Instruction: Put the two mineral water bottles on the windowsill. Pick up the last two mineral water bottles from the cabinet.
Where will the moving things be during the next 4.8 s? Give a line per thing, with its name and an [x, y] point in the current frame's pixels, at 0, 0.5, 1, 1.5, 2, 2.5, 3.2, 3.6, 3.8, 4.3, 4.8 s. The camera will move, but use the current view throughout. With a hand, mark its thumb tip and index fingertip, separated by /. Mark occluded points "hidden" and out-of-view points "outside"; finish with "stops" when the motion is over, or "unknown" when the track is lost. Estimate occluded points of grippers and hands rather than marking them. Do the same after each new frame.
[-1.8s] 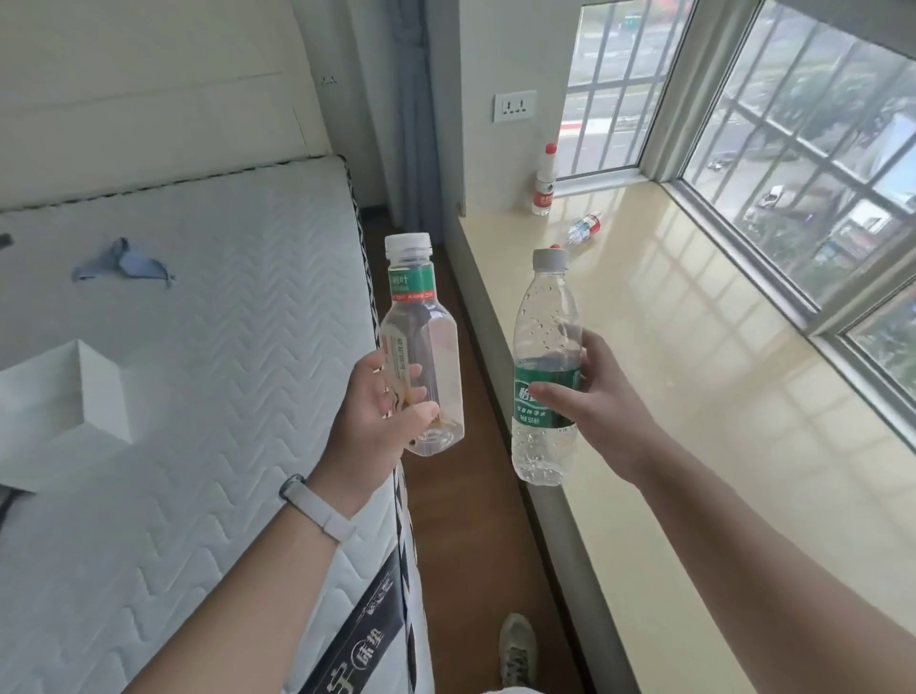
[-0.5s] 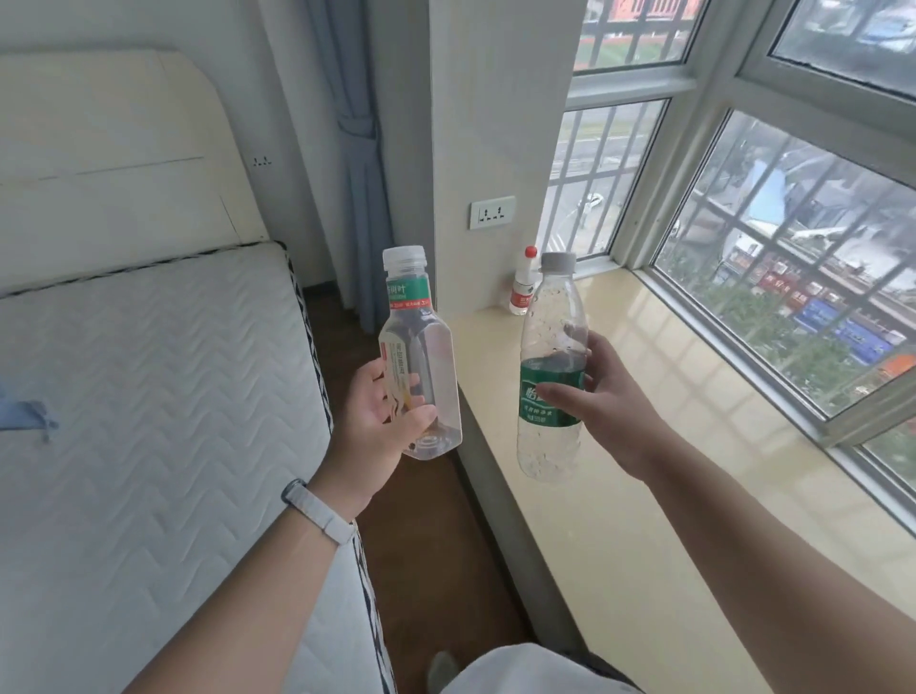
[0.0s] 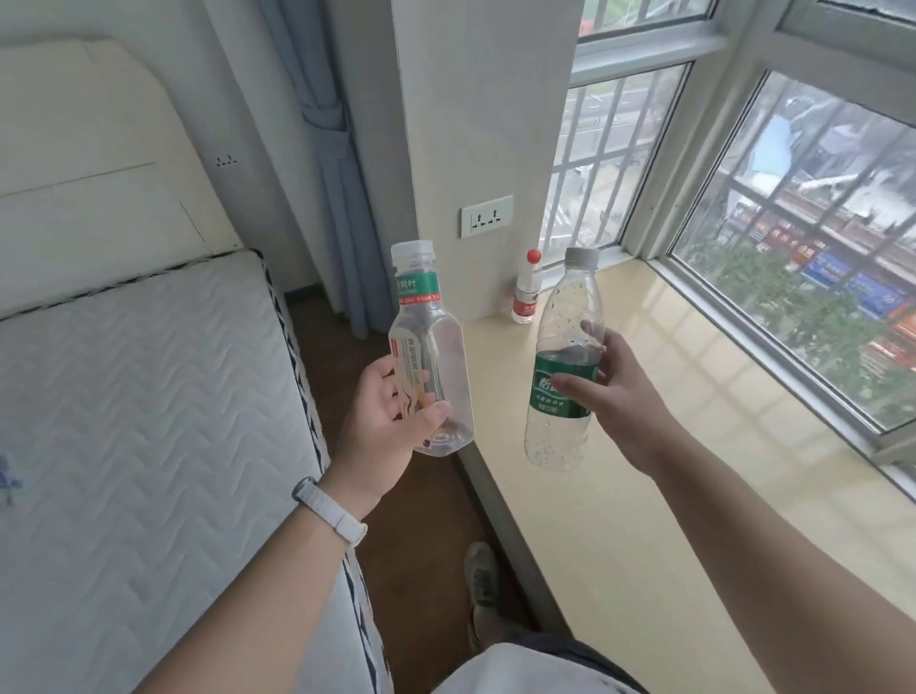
square tea bottle with white cap: [429, 355] [477, 247] [478, 274] [480, 295] [472, 303] [473, 305] [477, 301] stops
green-label water bottle: [565, 365] [558, 241] [523, 270] [507, 283] [497, 286] [504, 295] [500, 287] stops
left hand: [448, 409]/[409, 361] [475, 314]/[459, 287] [484, 327]/[461, 305] [487, 334]/[461, 317] [481, 335]/[453, 322] [480, 340]/[456, 324] [487, 332]/[456, 321] [483, 332]/[456, 321] [474, 336]/[457, 326] [494, 316]/[492, 309] [558, 297]/[571, 279]
right hand: [550, 384]/[571, 331] [547, 286]/[562, 259] [520, 315]/[533, 291] [504, 317]/[515, 290] [500, 323]/[507, 298] [494, 333]/[509, 319] [502, 325]/[509, 308] [508, 328]/[514, 314] [514, 327]/[518, 316] [540, 314]/[550, 312] [619, 303]/[643, 296]

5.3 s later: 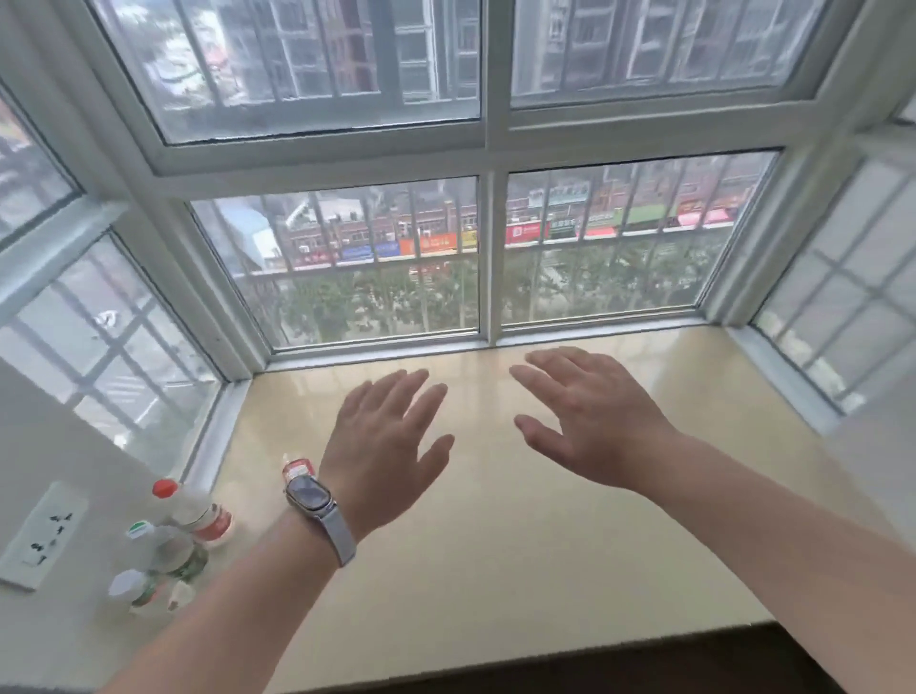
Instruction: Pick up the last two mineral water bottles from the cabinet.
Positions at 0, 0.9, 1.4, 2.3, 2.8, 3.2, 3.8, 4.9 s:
left hand: [443, 437]/[431, 397] outside outside outside unknown
right hand: [523, 420]/[525, 383] outside unknown

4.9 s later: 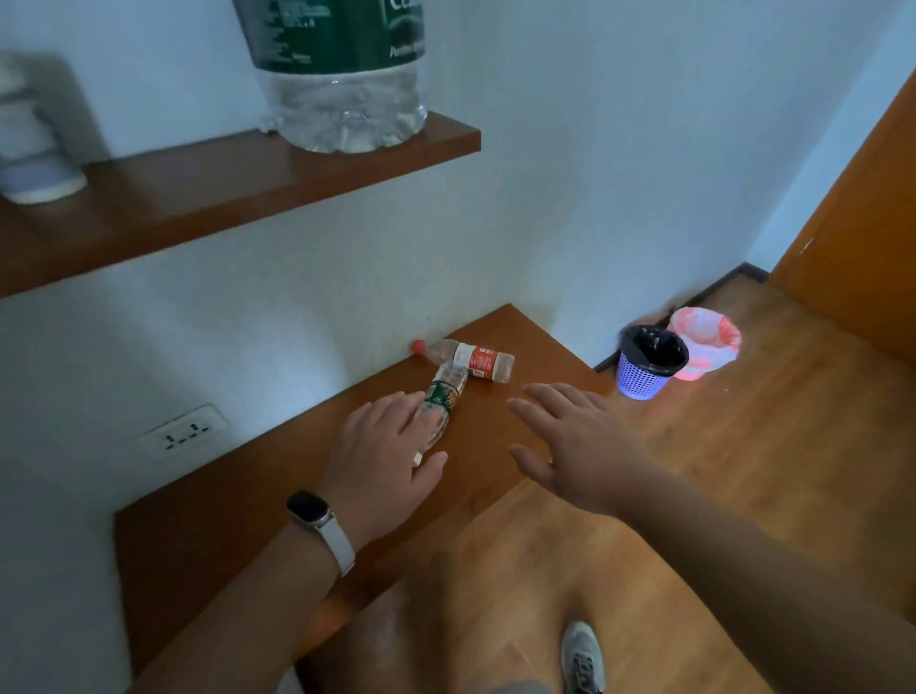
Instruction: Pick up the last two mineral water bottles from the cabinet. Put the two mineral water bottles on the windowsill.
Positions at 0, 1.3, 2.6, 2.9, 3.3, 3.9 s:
green-label water bottle: [439, 403] [439, 403] [440, 403] [436, 410] [427, 407] [450, 432]
left hand: [438, 455]/[429, 422] [477, 379]/[462, 352] [457, 403]/[438, 395] [455, 405]/[437, 403] [448, 390]/[428, 386] [469, 402]/[437, 412]
right hand: [509, 445]/[509, 400] [543, 343]/[531, 324] [475, 365]/[472, 353] [470, 362]/[467, 347] [471, 356]/[460, 342] [484, 362]/[455, 352]

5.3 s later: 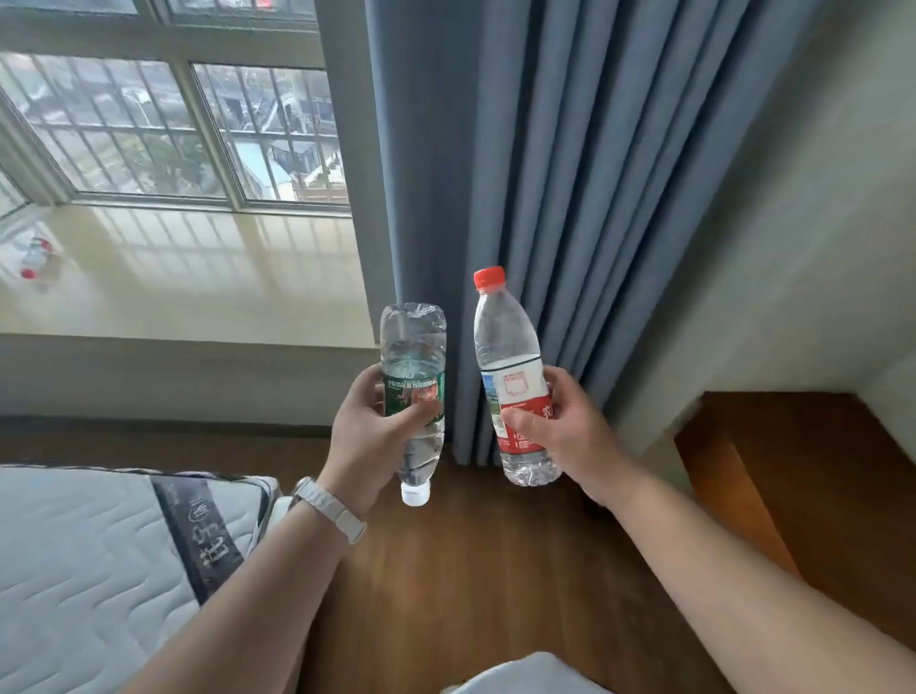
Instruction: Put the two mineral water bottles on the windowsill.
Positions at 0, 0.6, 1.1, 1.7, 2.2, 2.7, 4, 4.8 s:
green-label water bottle: [414, 398] [352, 326] [320, 258] [215, 258] [101, 227] [27, 244] outside outside
red-cap water bottle: [515, 381] [430, 309] [375, 239] [283, 209] [164, 180] [93, 196] outside outside
left hand: [437, 406]/[416, 371] [373, 328]/[347, 310] [341, 259]/[308, 248] [232, 257]/[200, 250] [118, 218]/[89, 223] [42, 234]/[12, 239] outside outside
right hand: [503, 415]/[519, 376] [423, 332]/[431, 311] [376, 253]/[376, 239] [285, 224]/[285, 212] [169, 195]/[168, 177] [100, 209]/[97, 193] outside outside

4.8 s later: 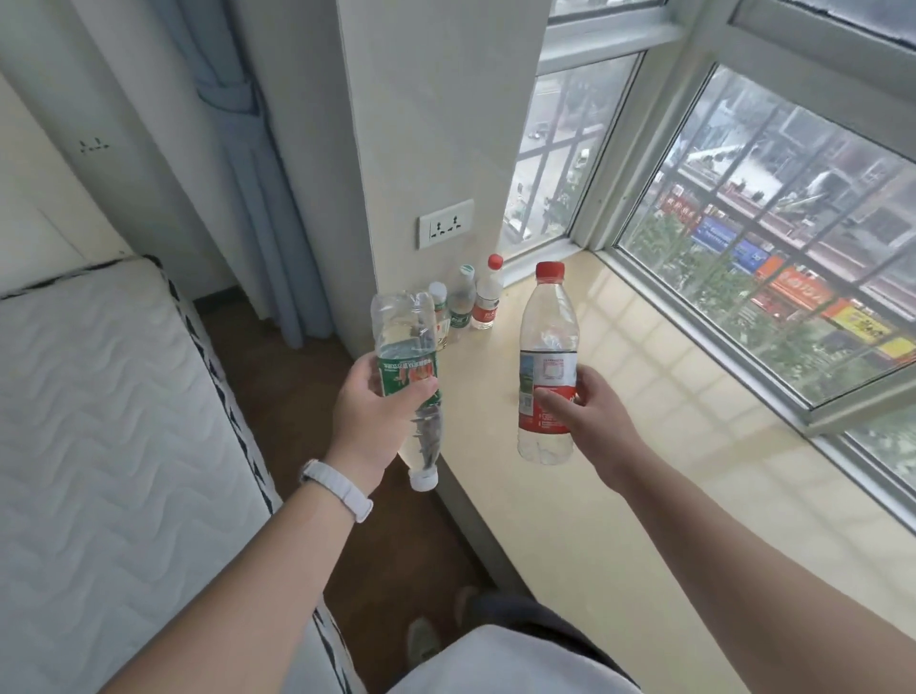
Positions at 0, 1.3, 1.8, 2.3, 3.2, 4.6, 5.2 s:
red-cap water bottle: [545, 353] [545, 353] [545, 353] [545, 353] [543, 355] [509, 357] [475, 329]
green-label water bottle: [411, 386] [472, 359] [467, 377] [470, 376] [472, 376] [442, 362] [411, 329]
red-cap water bottle: [548, 366] [531, 292] [517, 303] [510, 309] stops
left hand: [431, 382]/[411, 359] [484, 355]/[473, 351] [478, 373]/[468, 372] [478, 371]/[459, 372] [456, 387]/[479, 373] [453, 376]/[437, 351] [429, 342]/[411, 325]
right hand: [533, 394]/[544, 371] [519, 331]/[536, 312] [501, 331]/[520, 318] [494, 335]/[516, 320] [554, 364]/[541, 344] [502, 371]/[511, 343] [460, 338]/[478, 318]

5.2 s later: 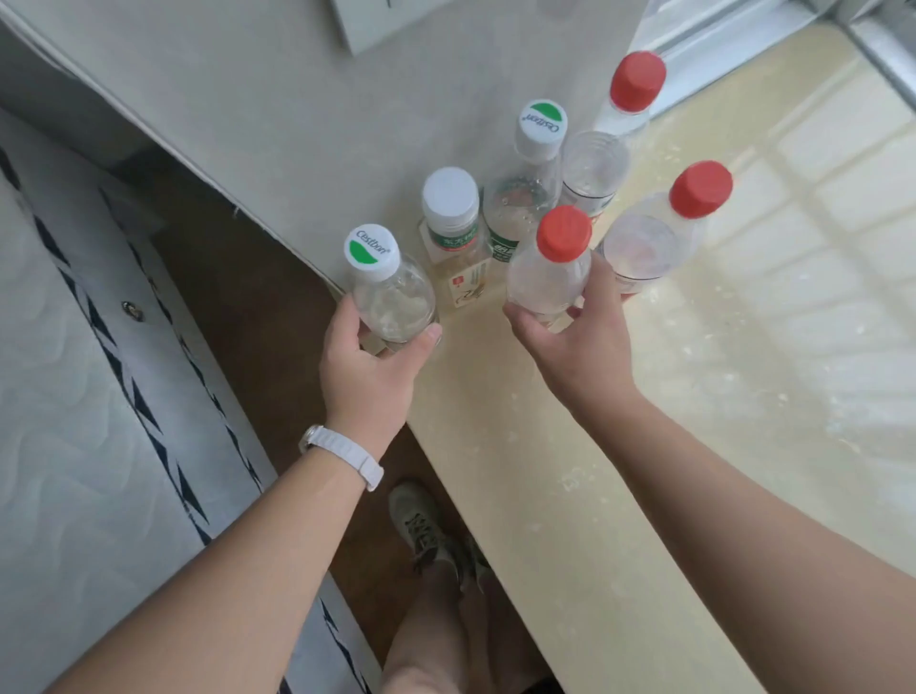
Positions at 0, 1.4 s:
green-label water bottle: [389, 293] [390, 275]
left hand: [434, 325]/[391, 283] [380, 343]/[347, 282]
right hand: [511, 306]/[560, 250] [581, 353]/[625, 287]

